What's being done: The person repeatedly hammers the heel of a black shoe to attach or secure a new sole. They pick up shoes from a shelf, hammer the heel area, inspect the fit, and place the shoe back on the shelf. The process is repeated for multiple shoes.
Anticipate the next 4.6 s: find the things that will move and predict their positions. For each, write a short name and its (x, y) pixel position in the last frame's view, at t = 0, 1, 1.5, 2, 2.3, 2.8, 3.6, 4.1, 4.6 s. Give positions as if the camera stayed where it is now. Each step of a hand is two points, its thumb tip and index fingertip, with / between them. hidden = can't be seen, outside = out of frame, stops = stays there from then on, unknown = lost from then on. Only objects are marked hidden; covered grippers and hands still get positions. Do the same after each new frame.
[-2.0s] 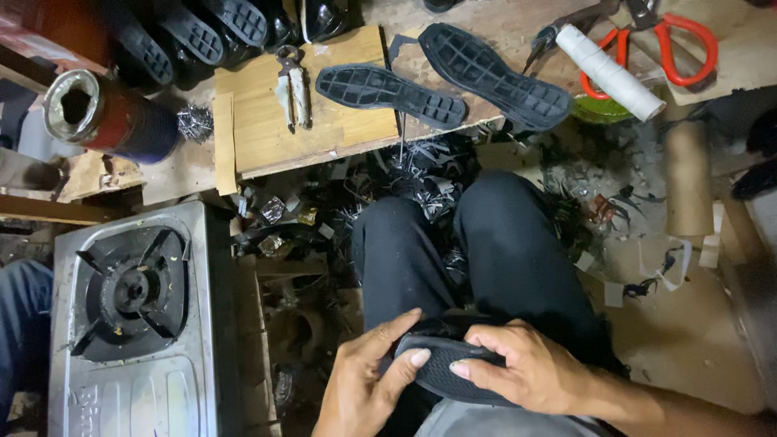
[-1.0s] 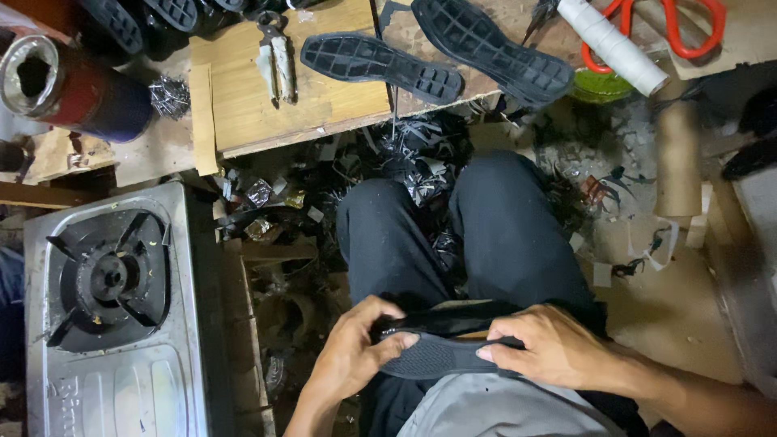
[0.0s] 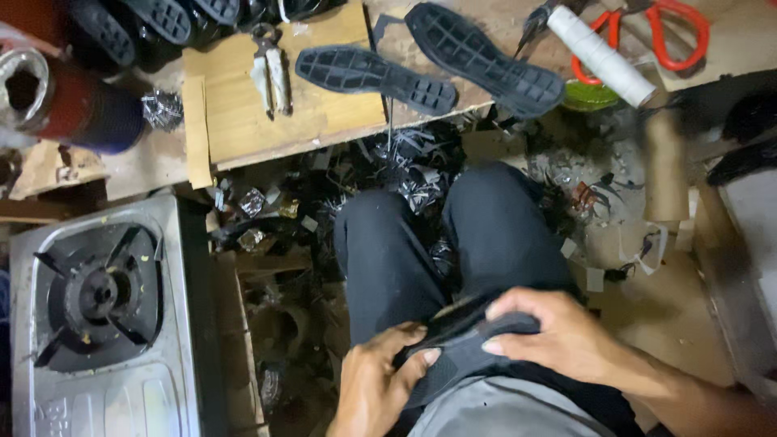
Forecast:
glossy black shoe on a wooden last: (461, 346) (479, 315) (475, 315) (482, 334) (480, 325) (476, 345) (432, 359) (427, 367) (458, 370)
left hand: (434, 351)/(421, 330) (461, 287)/(446, 279) (458, 285)/(442, 265) (476, 312)/(469, 272) (471, 313)/(457, 283) (476, 341)/(457, 319) (415, 382)/(396, 345) (418, 401)/(398, 378) (461, 402)/(447, 338)
right hand: (491, 345)/(485, 313) (485, 300)/(488, 278) (483, 297)/(493, 280) (490, 324)/(500, 302) (486, 329)/(494, 300) (479, 346)/(491, 326) (455, 371)/(464, 355) (452, 369)/(472, 355) (472, 384)/(482, 367)

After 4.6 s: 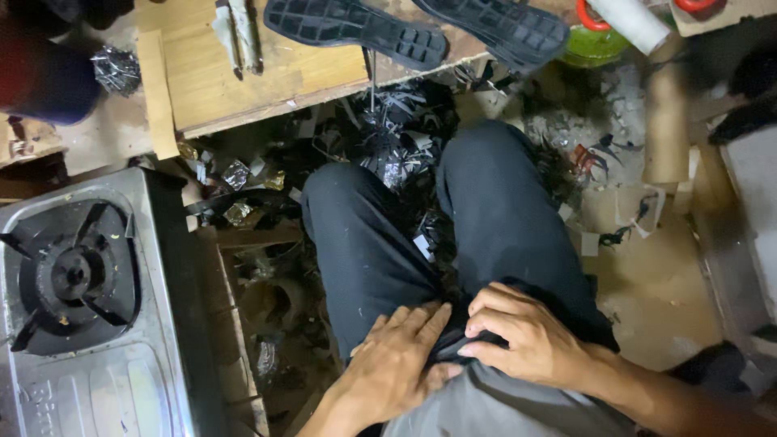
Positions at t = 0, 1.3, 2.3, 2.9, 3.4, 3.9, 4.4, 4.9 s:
glossy black shoe on a wooden last: (452, 340) (466, 355) (454, 289) (424, 295) (428, 287) (458, 309) (464, 306) (470, 303)
hammer with white wrapped handle: (617, 8) (617, 8) (617, 8) (617, 8) outside (572, 298) (577, 326) (578, 305)
left hand: (455, 371)/(441, 307) (447, 394)/(443, 350) (434, 258)/(388, 189) (379, 254)/(389, 201) (376, 236)/(401, 203) (425, 212)/(439, 208) (451, 213)/(456, 216) (481, 238)/(452, 213)
right hand: (467, 353)/(477, 336) (506, 367)/(491, 336) (476, 341)/(477, 269) (481, 312)/(461, 274) outside (548, 256)/(526, 227) (518, 308)/(519, 293) (526, 279)/(519, 270)

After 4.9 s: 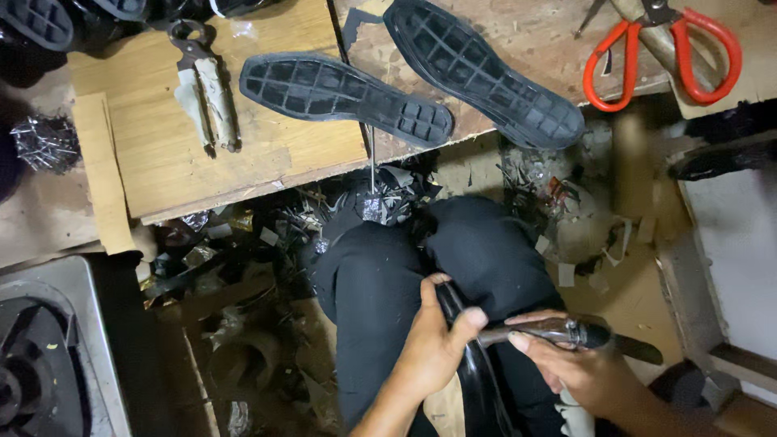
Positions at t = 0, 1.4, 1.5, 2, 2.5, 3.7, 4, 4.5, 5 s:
glossy black shoe on a wooden last: (474, 379) (498, 412) (503, 423) (548, 389) (443, 343) (435, 312) (439, 320) (443, 323) (456, 364)
hammer with white wrapped handle: (573, 364) outside outside (602, 375) outside (562, 385) (549, 359) (535, 333) (571, 377)
left hand: (481, 310)/(446, 274) (532, 432)/(507, 366) outside/(511, 376) (519, 381)/(536, 325) (436, 352)/(482, 329) (426, 322)/(456, 326) (433, 333)/(466, 341) (440, 336)/(471, 334) (432, 308)/(428, 272)
right hand: (522, 341)/(513, 328) (569, 414)/(547, 380) (577, 420)/(552, 387) (541, 338)/(534, 307) (521, 436)/(530, 374) (508, 356)/(508, 353) (504, 330)/(516, 354) (493, 297)/(501, 321) (514, 334)/(501, 328)

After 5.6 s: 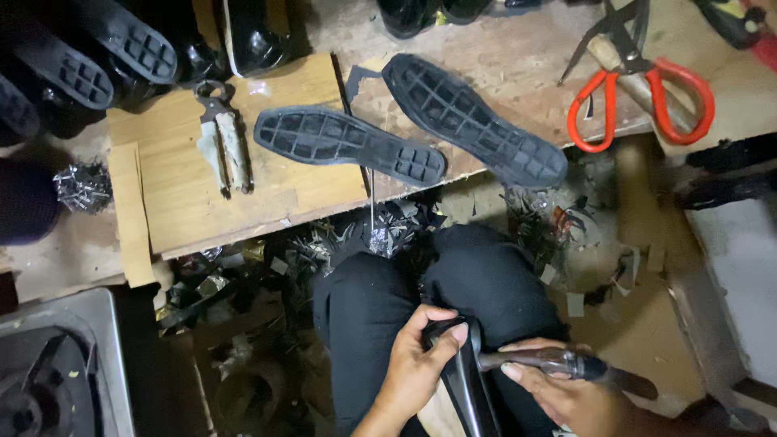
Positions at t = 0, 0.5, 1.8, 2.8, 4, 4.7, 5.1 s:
glossy black shoe on a wooden last: (461, 391) (468, 389) outside (441, 371) (452, 363) (453, 357) (451, 352)
hammer with white wrapped handle: (571, 379) (577, 365) outside (587, 426) (572, 390) outside (576, 407)
left hand: (462, 334)/(457, 324) (470, 351)/(462, 335) outside (420, 373)/(451, 363) (441, 375)/(451, 355) (430, 365)/(453, 354) (433, 368)/(452, 349)
right hand: (516, 373)/(509, 360) (523, 355)/(513, 345) outside (528, 419)/(510, 370) (515, 378)/(532, 402) outside/(522, 412) (543, 421)/(542, 404)

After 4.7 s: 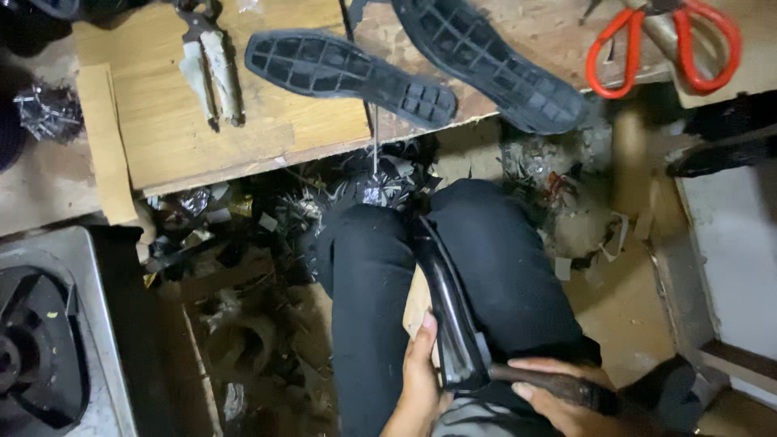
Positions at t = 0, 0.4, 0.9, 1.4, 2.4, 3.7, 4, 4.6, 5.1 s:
glossy black shoe on a wooden last: (447, 311) (446, 305) (442, 273) (431, 232) (444, 235) (452, 242) (453, 240) stops
hammer with white wrapped handle: (577, 398) (563, 358) (508, 339) (692, 434) (768, 414) (551, 262) (664, 293) (543, 178) (579, 13)
left hand: (424, 318)/(446, 308) (427, 319)/(447, 303) (403, 324)/(377, 271) (383, 267)/(365, 240) (423, 277)/(402, 205) (445, 282)/(423, 203) (445, 282)/(427, 202) (447, 277)/(431, 203) (451, 276)/(430, 192)
right hand: (524, 389)/(510, 364) (531, 371)/(531, 356) (498, 373)/(497, 318) (604, 399)/(591, 365) (661, 415)/(653, 355) (546, 284)/(551, 269) (599, 284)/(609, 259) (537, 212)/(554, 167) (588, 45)/outside

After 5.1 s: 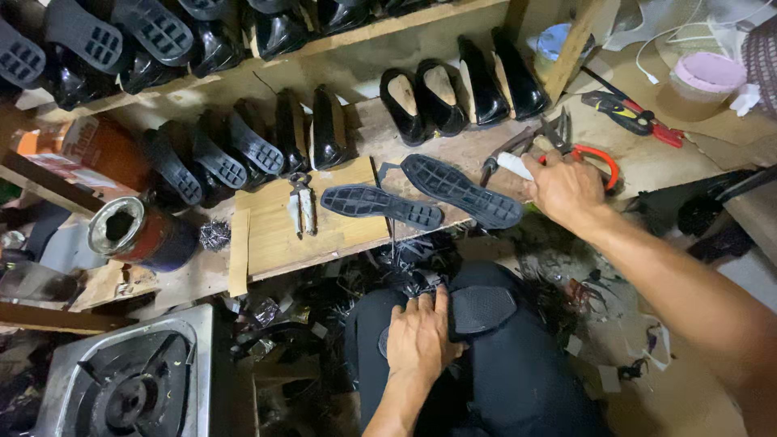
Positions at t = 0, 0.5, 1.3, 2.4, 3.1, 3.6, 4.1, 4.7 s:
glossy black shoe on a wooden last: (459, 316) (472, 352) (488, 383) outside outside outside (507, 405) (386, 129)
left hand: (463, 351)/(438, 283) (448, 337)/(435, 292) (400, 333)/(415, 314) outside/(474, 400) outside outside/(454, 376) (416, 372)/(428, 321) (378, 340)/(378, 332)
right hand: (529, 184)/(525, 156) (497, 421)/(482, 341) outside/(558, 368) outside/(497, 427) outside outside/(497, 402) (525, 413)/(503, 368) (387, 141)/(394, 125)

